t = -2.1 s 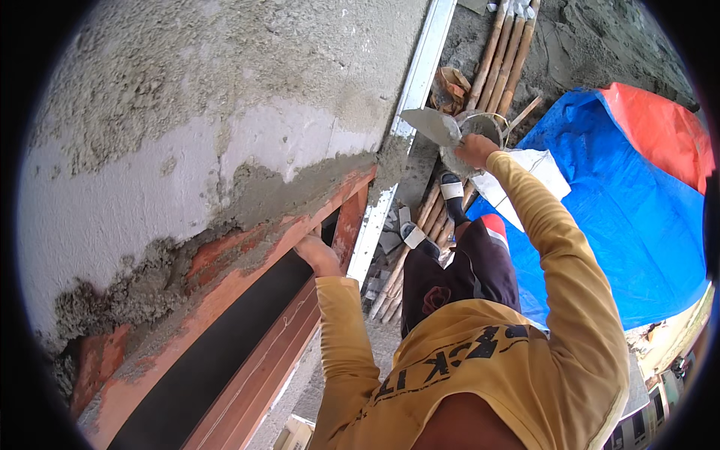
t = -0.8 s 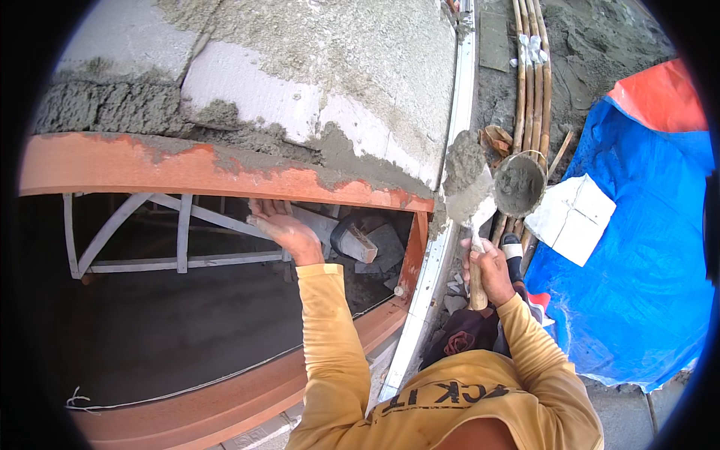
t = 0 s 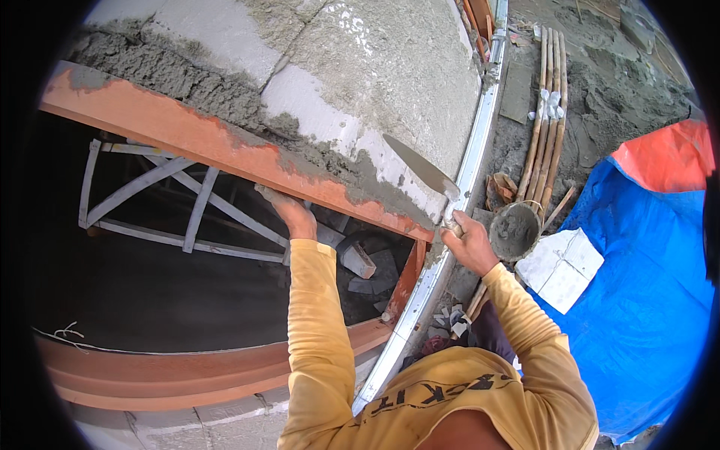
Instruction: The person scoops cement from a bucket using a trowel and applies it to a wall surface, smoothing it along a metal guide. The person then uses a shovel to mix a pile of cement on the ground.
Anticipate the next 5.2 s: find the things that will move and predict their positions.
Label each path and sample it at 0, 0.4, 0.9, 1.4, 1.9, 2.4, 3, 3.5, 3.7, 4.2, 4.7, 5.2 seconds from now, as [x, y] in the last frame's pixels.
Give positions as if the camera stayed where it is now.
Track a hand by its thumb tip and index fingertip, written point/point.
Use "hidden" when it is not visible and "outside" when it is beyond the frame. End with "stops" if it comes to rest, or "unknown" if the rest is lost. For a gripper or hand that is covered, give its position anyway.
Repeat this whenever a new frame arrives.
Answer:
steel trowel with wooden handle: [436, 182] [404, 148] [273, 87] [326, 42] [147, 23] outside hidden outside outside hidden outside [253, 63]
left hand: [257, 186]/[269, 165] [280, 192]/[278, 183] [279, 189]/[277, 181] [281, 195]/[286, 184] [289, 185]/[294, 176] [282, 190]/[286, 182] [286, 190]/[290, 181] [284, 184]/[287, 177] [282, 187]/[286, 178] [281, 188]/[284, 179] stops
right hand: [445, 233]/[449, 219] [453, 140]/[449, 132] [359, 31]/[343, 18] [398, 6]/outside unknown

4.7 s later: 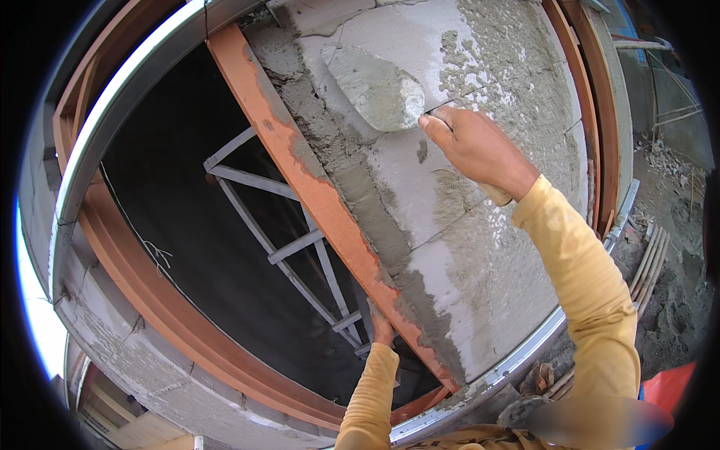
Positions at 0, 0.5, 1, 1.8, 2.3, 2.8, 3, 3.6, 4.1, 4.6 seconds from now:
steel trowel with wooden handle: [394, 99] [418, 220] [543, 339] [502, 417] outside [489, 432] [499, 435] [509, 442] outside outside
left hand: [376, 297]/[385, 291] [378, 298]/[383, 290] [390, 317]/[386, 310] [273, 404]/[276, 399] outside outside outside outside outside [335, 443]/[337, 442]
right hand: [426, 122]/[441, 134] [445, 257]/[453, 251] [547, 357]/[545, 368] [500, 432]/[505, 440] outside [493, 444]/outside [502, 445]/[508, 449] outside outside outside

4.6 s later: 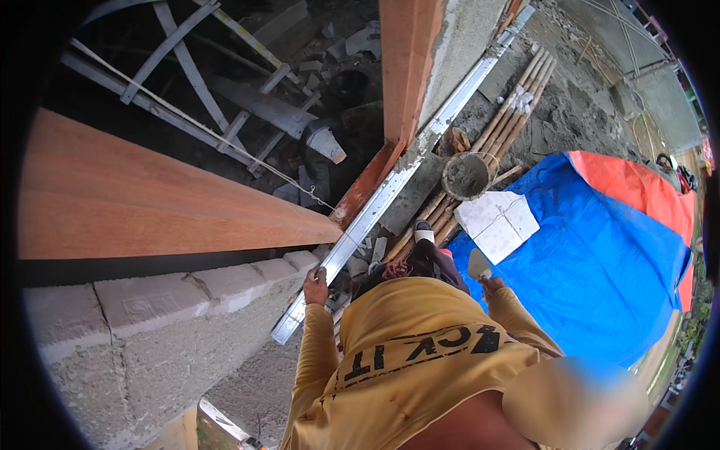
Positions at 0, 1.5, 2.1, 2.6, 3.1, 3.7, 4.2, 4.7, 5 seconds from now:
steel trowel with wooden handle: [480, 268] [491, 194] [490, 177] [525, 218] [529, 262] [511, 166] [472, 148] [465, 158] [446, 186]
left hand: [320, 270]/[318, 269] [346, 258]/[343, 264] [338, 273]/[337, 278] [355, 241]/[352, 245] [365, 249]/[361, 250] [368, 255]/[368, 253] [388, 288]/[384, 285] [384, 297]/[383, 294] [358, 267]/[364, 274]
right hand: [479, 279]/[481, 286] [490, 206]/[493, 212] [491, 188]/[498, 192] [513, 241]/[517, 246] [507, 278]/[510, 286] [497, 180]/[502, 176] [473, 174]/[472, 168] [464, 183]/[464, 182] [453, 212]/[453, 210]

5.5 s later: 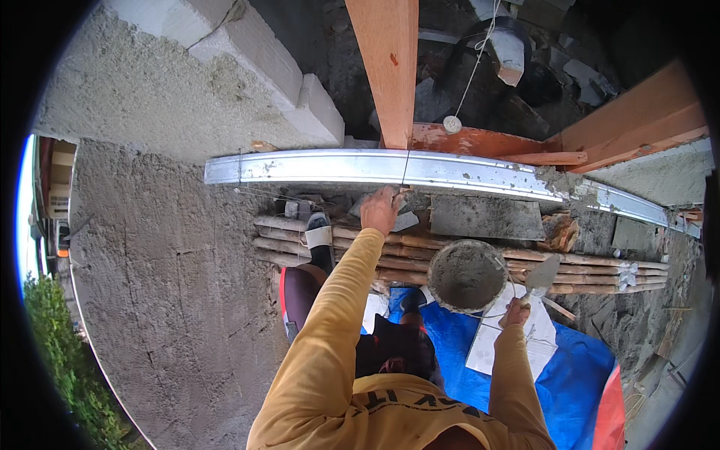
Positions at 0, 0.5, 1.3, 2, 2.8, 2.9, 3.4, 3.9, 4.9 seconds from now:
steel trowel with wooden handle: [539, 280] [486, 299] [468, 294] [454, 300] [461, 299] [467, 297] [457, 250] [416, 191] [447, 209]
left hand: [402, 196]/[390, 195] [419, 312]/[414, 300] [419, 271]/[417, 271] [437, 283]/[436, 277] [354, 209]/[359, 206] [356, 187]/[361, 186] [369, 164]/[377, 158] [376, 161]/[385, 155] [400, 162]/[394, 155]
right hand: [517, 298]/[519, 300] [475, 331]/[477, 330] [468, 308]/[473, 303] [449, 311]/[456, 313] [460, 325]/[464, 328] [468, 325]/[473, 328] [467, 287]/[477, 273] [424, 216]/[444, 207] [466, 239]/[474, 243]

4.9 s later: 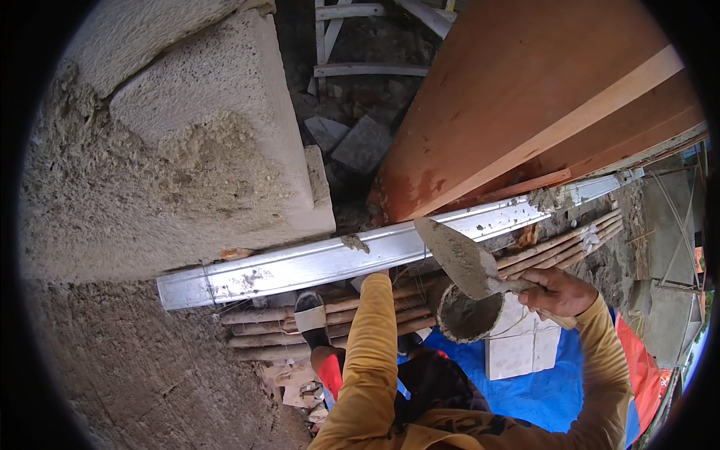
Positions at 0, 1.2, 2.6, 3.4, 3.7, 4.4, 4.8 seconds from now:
steel trowel with wooden handle: [475, 270] [490, 313] [475, 299] [467, 321] stops
pinkish broken tile piece: hidden hidden [327, 354] [327, 354] [330, 357] [339, 366] [336, 320]
left hand: [381, 222]/[369, 215] [301, 418]/[296, 419] [335, 437]/[331, 436] [338, 359]/[324, 349] [334, 355]/[322, 347] [342, 369]/[339, 370] [335, 325]/[335, 324]
right hand: [521, 299]/[520, 297] [505, 333]/[506, 328] [497, 309]/[501, 300] [428, 386]/[436, 374] [430, 385]/[437, 374] [427, 389]/[433, 380] [456, 350]/[460, 338]

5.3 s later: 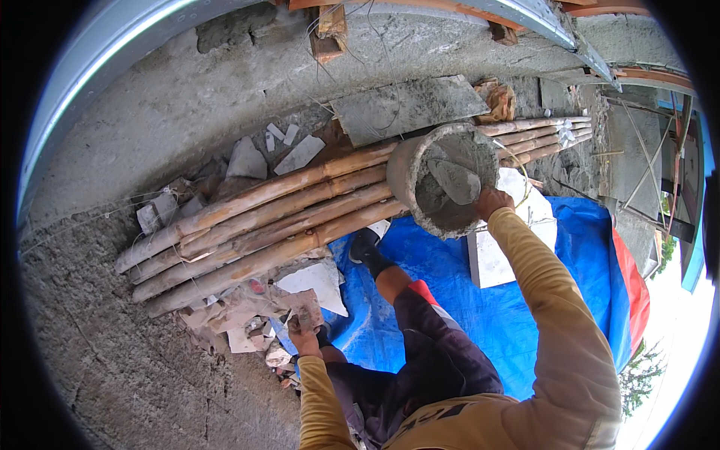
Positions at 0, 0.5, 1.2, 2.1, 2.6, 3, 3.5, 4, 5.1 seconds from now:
steel trowel with wooden handle: [461, 184] [441, 196] [367, 153] [398, 283] [416, 289] [417, 281] [410, 281] [428, 277] [485, 194]
pinkish broken tile piece: [300, 307] [299, 341] [317, 361] [259, 200] outside outside outside outside hidden
left hand: [303, 311]/[300, 315] [298, 345]/[299, 348] [326, 361]/[316, 365] [253, 218]/[246, 210] [246, 5]/[209, 19] [275, 17]/[237, 13] [298, 13]/[254, 9] [292, 16]/outside [268, 25]/[241, 1]
right hand: [479, 200]/[485, 199] [445, 212]/[458, 208] [389, 183]/[403, 185] [415, 304]/[421, 306] [436, 310]/[441, 310] [434, 301]/[439, 301] [426, 296]/[432, 296] [448, 294]/[452, 296] [503, 229]/[508, 225]

